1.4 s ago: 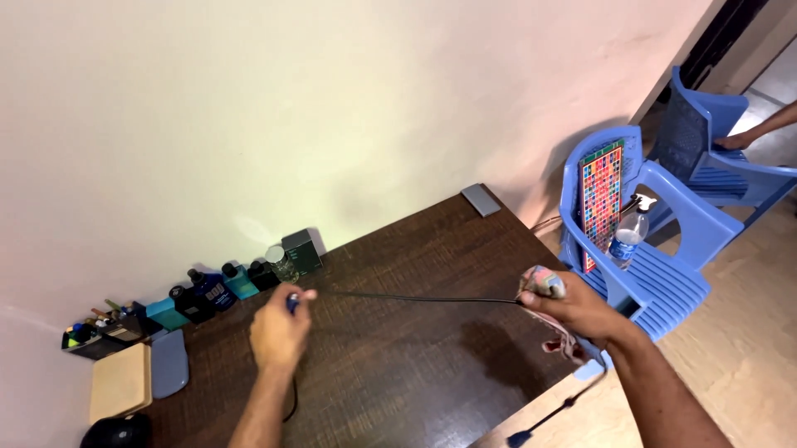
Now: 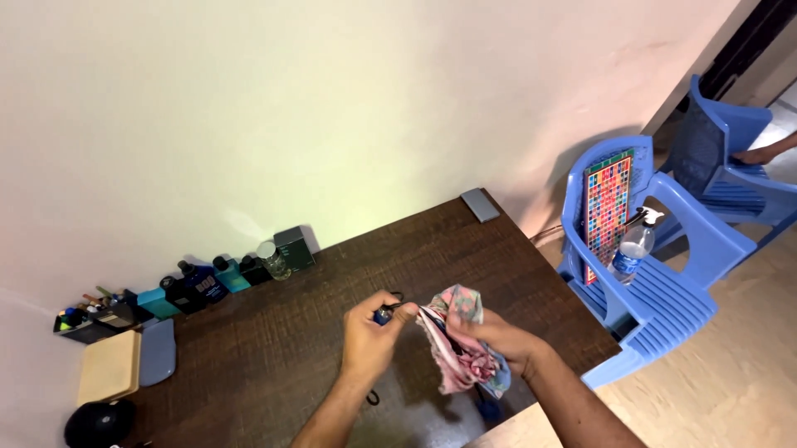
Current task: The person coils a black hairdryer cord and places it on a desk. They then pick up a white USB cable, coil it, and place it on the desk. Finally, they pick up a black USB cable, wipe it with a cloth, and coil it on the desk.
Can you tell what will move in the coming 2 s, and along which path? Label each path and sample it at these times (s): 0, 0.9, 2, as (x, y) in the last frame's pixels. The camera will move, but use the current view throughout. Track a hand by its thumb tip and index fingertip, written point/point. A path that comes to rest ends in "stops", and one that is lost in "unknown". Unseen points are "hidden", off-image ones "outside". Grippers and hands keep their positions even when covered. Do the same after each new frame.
black cable with blue connectors: (398, 306) (387, 302) (349, 342)
pink and blue patterned cloth: (463, 342) (513, 317) (429, 373)
left hand: (417, 309)/(406, 314) (417, 308)/(414, 325) (301, 344)/(291, 312)
right hand: (452, 320)/(438, 331) (525, 300)/(523, 306) (409, 331)/(396, 331)

